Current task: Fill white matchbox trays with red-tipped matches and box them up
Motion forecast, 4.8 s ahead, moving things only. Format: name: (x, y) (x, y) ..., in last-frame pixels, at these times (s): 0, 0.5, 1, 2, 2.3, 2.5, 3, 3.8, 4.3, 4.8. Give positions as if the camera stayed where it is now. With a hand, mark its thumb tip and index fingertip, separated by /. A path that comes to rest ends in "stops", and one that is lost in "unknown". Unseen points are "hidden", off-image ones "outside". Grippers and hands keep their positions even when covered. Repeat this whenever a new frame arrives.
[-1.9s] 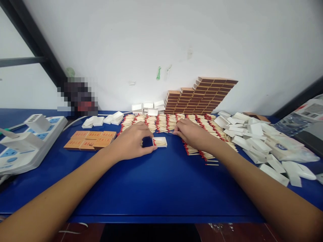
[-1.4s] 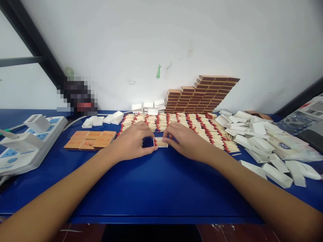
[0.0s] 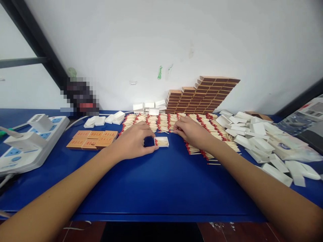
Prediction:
red-tipped match: (173, 132) (164, 133) hidden hidden hidden hidden hidden hidden hidden hidden
right hand: (175, 130)/(177, 134) (170, 131)/(172, 135) (167, 133)/(170, 134) (167, 131)/(167, 134) (167, 131)/(166, 134) (166, 131)/(165, 134) (164, 136)/(167, 139) (166, 131)/(168, 133) (164, 131)/(163, 132) (165, 131)/(163, 133)

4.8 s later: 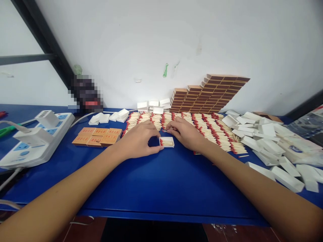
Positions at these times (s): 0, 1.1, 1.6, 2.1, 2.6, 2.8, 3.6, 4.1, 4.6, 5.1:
red-tipped match: (167, 131) (167, 131) (167, 131) (168, 131) (167, 133) (165, 135) (165, 139) hidden hidden hidden
right hand: (169, 130)/(167, 132) (171, 129)/(171, 132) (171, 129)/(170, 131) (171, 129)/(171, 131) (171, 130)/(172, 134) (170, 133)/(171, 136) (166, 138)/(170, 142) (172, 133)/(177, 135) (168, 131)/(173, 134) (169, 125)/(168, 128)

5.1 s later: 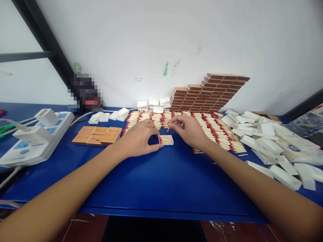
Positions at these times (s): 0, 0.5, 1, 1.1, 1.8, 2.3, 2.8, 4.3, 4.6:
red-tipped match: hidden hidden hidden hidden hidden hidden (177, 129) (178, 131) (171, 132)
right hand: (169, 124)/(168, 127) (171, 127)/(170, 130) (170, 128)/(172, 132) (171, 127)/(172, 132) (181, 126)/(182, 130) (180, 126)/(179, 129) (179, 127)/(181, 130) (179, 129)/(183, 133) (173, 132)/(175, 135)

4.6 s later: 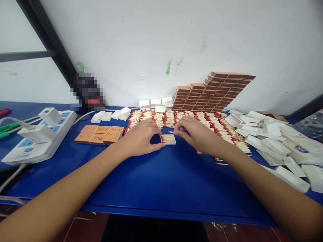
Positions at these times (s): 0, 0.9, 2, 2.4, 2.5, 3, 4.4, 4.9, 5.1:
right hand: (175, 131)/(177, 134) (172, 128)/(171, 130) (172, 128)/(173, 130) (174, 128)/(176, 131) (175, 130)/(177, 132) (175, 130)/(178, 133) (172, 128)/(172, 130) (173, 129)/(172, 131) (173, 128)/(174, 131)

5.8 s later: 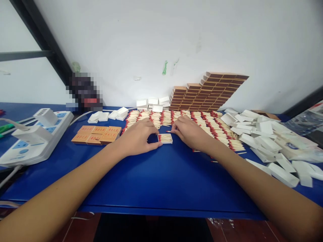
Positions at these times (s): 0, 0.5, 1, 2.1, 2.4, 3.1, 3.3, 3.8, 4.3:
right hand: (172, 129)/(174, 133) (170, 130)/(174, 134) (178, 126)/(179, 128) (168, 136)/(169, 139) (170, 134)/(173, 137) (166, 136)/(170, 140) (167, 136)/(171, 139) (175, 127)/(176, 128) (179, 126)/(181, 130)

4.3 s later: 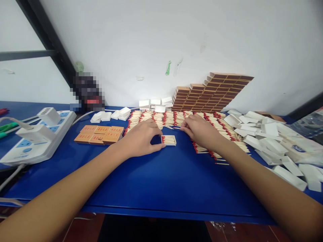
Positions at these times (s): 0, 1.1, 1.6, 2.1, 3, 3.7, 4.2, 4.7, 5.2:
red-tipped match: (178, 128) (168, 137) (169, 137) hidden hidden hidden hidden hidden hidden
orange-brown matchbox sleeve: hidden hidden hidden (246, 76) (244, 76) (245, 76) (242, 76) (241, 77) (223, 68)
orange-brown matchbox sleeve: hidden hidden hidden (217, 75) (217, 75) (217, 75) (203, 111) (211, 122) hidden
right hand: (182, 127)/(185, 131) (172, 137)/(175, 141) (170, 137)/(172, 140) (172, 134)/(173, 138) (228, 91)/(239, 76) (229, 89)/(238, 76) (229, 87)/(235, 74) (235, 83)/(233, 76) (225, 82)/(222, 75)

